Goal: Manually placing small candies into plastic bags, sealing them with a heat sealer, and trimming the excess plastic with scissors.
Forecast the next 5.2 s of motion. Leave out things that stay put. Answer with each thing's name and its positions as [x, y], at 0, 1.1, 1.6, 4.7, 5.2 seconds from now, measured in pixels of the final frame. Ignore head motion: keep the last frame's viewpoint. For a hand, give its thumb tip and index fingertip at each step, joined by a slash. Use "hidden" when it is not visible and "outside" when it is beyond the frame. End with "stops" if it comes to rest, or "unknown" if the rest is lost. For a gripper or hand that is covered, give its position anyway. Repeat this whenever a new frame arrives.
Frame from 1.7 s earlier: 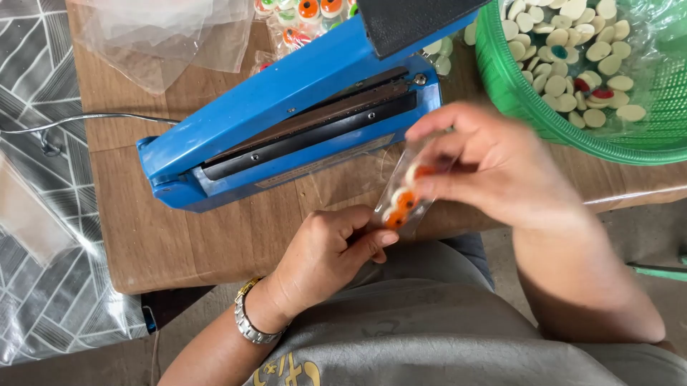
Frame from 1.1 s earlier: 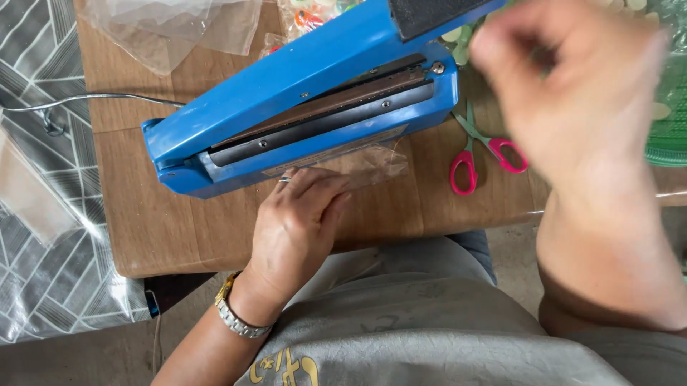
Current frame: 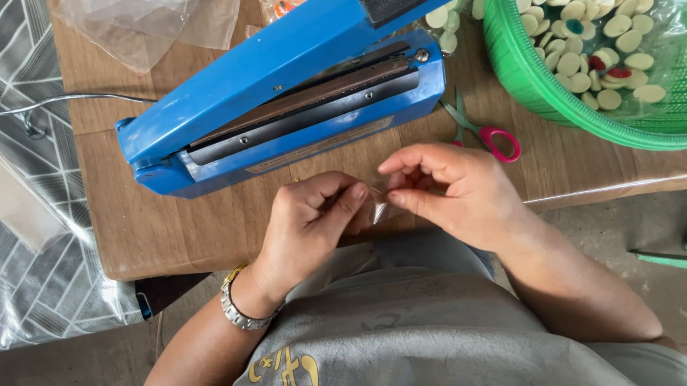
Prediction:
blue heat sealer: [288, 88] [288, 88] [288, 88] hidden [292, 118]
small clear plastic bag: [380, 202] [373, 178] [372, 180] [338, 153] [337, 153]
left hand: [366, 193]/[372, 208] [283, 175]/[330, 165] [332, 180]/[335, 198] [355, 164]/[363, 155] [356, 165]/[364, 155]
right hand: [392, 198]/[386, 167] [422, 156]/[426, 154] [413, 164]/[421, 179] unknown

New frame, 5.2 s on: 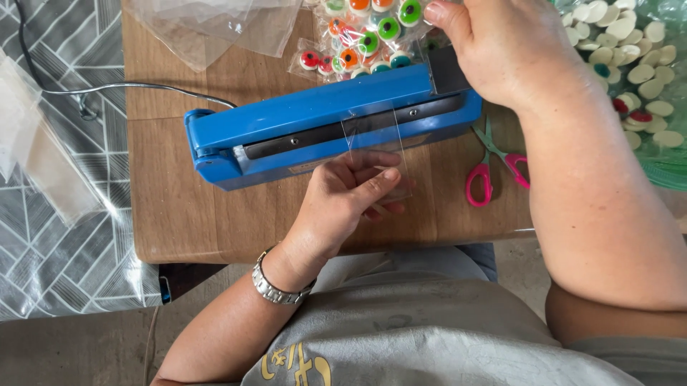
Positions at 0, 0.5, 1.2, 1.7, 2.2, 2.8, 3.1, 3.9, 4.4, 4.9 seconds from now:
blue heat sealer: [333, 122] [338, 108] [346, 96] stops
small clear plastic bag: [377, 158] [377, 152] [404, 169] [431, 210] [439, 202] [437, 159] [428, 179] [446, 198] [436, 200] [451, 209]
red eyeball candy: [619, 106] [619, 106] [619, 106] [619, 106] [619, 106] [619, 106] [619, 106] [648, 81] [669, 62] [488, 183]
left hand: [395, 171]/[401, 162] [378, 150]/[399, 163] [406, 183]/[423, 180] [411, 184]/[409, 181] [386, 185]/[378, 180] [383, 175]/[384, 167] [417, 207]/[415, 164] [435, 183]/[450, 176] [425, 187]/[438, 183] [440, 196]/[455, 189]
right hand: [438, 10]/outside outside/[542, 17] [423, 150]/[424, 139] [424, 180]/[437, 162] [448, 166]/[460, 149] [463, 167]/[460, 163] [437, 185]/[453, 194] [627, 113]/[617, 106] [672, 68]/[664, 56] [497, 176]/[480, 165]

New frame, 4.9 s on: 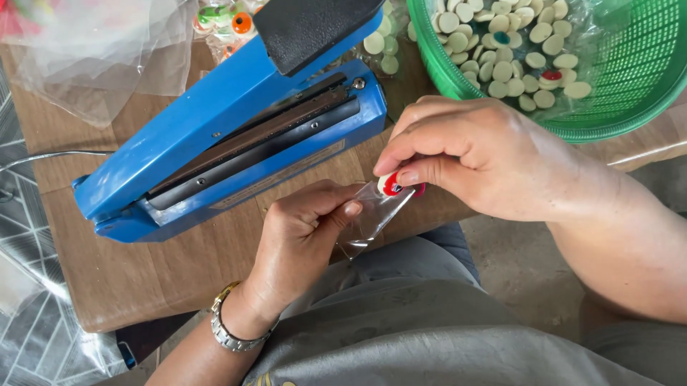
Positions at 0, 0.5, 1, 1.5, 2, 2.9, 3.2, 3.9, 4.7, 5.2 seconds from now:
small clear plastic bag: [372, 214] [371, 208] [373, 235] [382, 242] [357, 225] [361, 213] [364, 217] [361, 217] [365, 219] [368, 223]
red eyeball candy: [391, 184] [370, 182] hidden hidden hidden [360, 212] [362, 216] [362, 217] [364, 233] [365, 242]
red eyeball candy: [551, 77] [551, 77] [551, 77] [551, 77] [546, 78] [517, 55] [388, 174] [369, 197] [359, 200] [360, 204]
left hand: [358, 204]/[373, 193] [357, 202]/[366, 180] [364, 214]/[369, 191] [384, 222]/[390, 209] [361, 206]/[361, 207] [370, 220]/[364, 173] [374, 224]/[359, 161] [370, 224]/[369, 186] [373, 220]/[355, 213] [373, 222]/[370, 232]
right hand: [396, 176]/[377, 169] [376, 185]/[378, 175] [365, 213]/[372, 202] [389, 215]/[366, 205] [542, 89]/[547, 80] [511, 79]/[506, 40] [392, 191]/[388, 171] [376, 217]/[366, 190] [366, 205]/[354, 201] [360, 199]/[354, 196]

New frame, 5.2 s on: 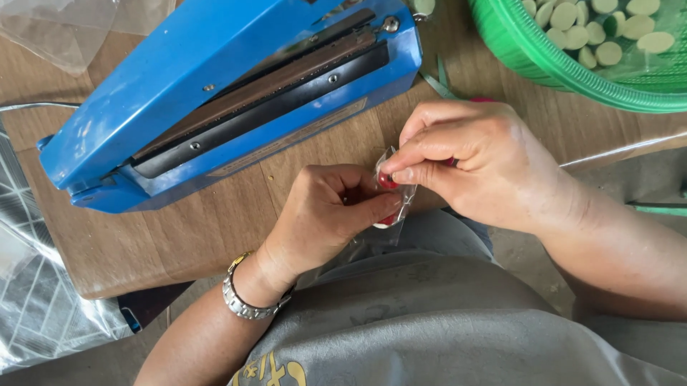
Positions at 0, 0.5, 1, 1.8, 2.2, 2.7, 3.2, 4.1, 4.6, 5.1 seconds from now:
small clear plastic bag: [393, 199] [389, 202] [386, 184] [375, 183] [377, 187] [381, 193] [366, 197] [371, 185] [393, 188] [400, 186]
red eyeball candy: [385, 219] [379, 222] [376, 212] [371, 197] [372, 196] hidden hidden [374, 213] hidden hidden
red eyeball candy: [388, 178] [392, 177] [389, 175] [382, 174] [379, 182] [368, 189] [360, 189] [380, 194] [392, 197] [393, 195]
red eyeball candy: hidden hidden hidden hidden hidden hidden hidden hidden outside [432, 145]
left hand: [398, 198]/[394, 209] [400, 198]/[393, 167] [391, 201]/[393, 198] [389, 212]/[392, 168] [391, 213]/[389, 161] [382, 201]/[367, 203] [381, 199]/[374, 161] [376, 198]/[386, 180] [395, 216]/[401, 167] [394, 212]/[401, 158]
right hand: [386, 172]/[379, 168] [392, 170]/[385, 166] [386, 167]/[384, 168] [384, 172]/[373, 165] [392, 181]/[377, 169] [385, 172]/[372, 178] [383, 174]/[371, 179] outside outside [441, 134]/[420, 134]

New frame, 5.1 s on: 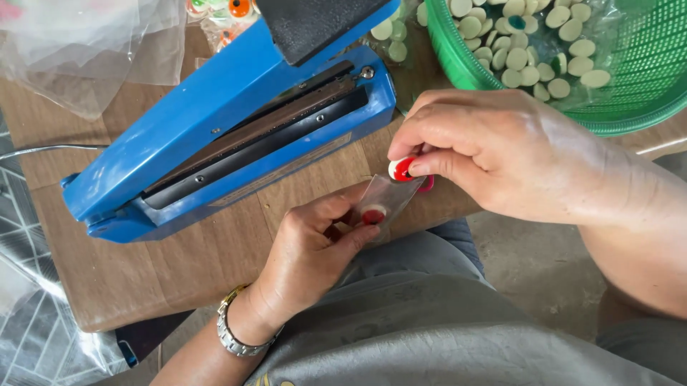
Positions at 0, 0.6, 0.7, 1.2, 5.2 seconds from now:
small clear plastic bag: [381, 207] [379, 205] [379, 205] [370, 194] [298, 160]
red eyeball candy: [374, 214] [373, 214] [374, 214] [368, 206] [298, 160]
red eyeball candy: [403, 169] [389, 184] [385, 192] [372, 184] [288, 140]
left hand: [378, 231]/[381, 182] [379, 231]/[377, 177] [380, 230]/[378, 175] [377, 221]/[368, 170] [314, 179]/[330, 172]
right hand: [409, 160]/[392, 161] [403, 188]/[394, 173] [399, 200]/[392, 180] [387, 192]/[383, 153] unknown

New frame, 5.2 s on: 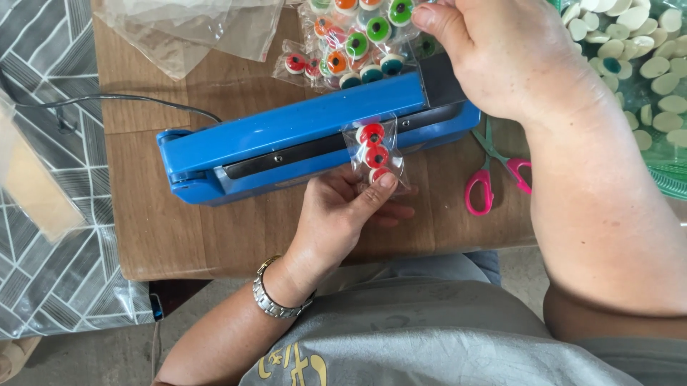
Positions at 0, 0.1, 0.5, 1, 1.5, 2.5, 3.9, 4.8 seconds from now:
blue heat sealer: hidden [319, 136] [320, 137] [320, 140] [326, 127] [326, 113] stops
small clear plastic bag: [376, 157] [376, 155] [376, 157] [375, 158] [376, 151] [372, 147] [375, 154] [396, 212]
left hand: [392, 178]/[401, 174] [390, 179]/[402, 174] [393, 180]/[403, 176] [396, 185]/[406, 185] [385, 181]/[399, 168] [385, 169]/[387, 167] [392, 175]/[396, 173] [393, 209]/[396, 202]

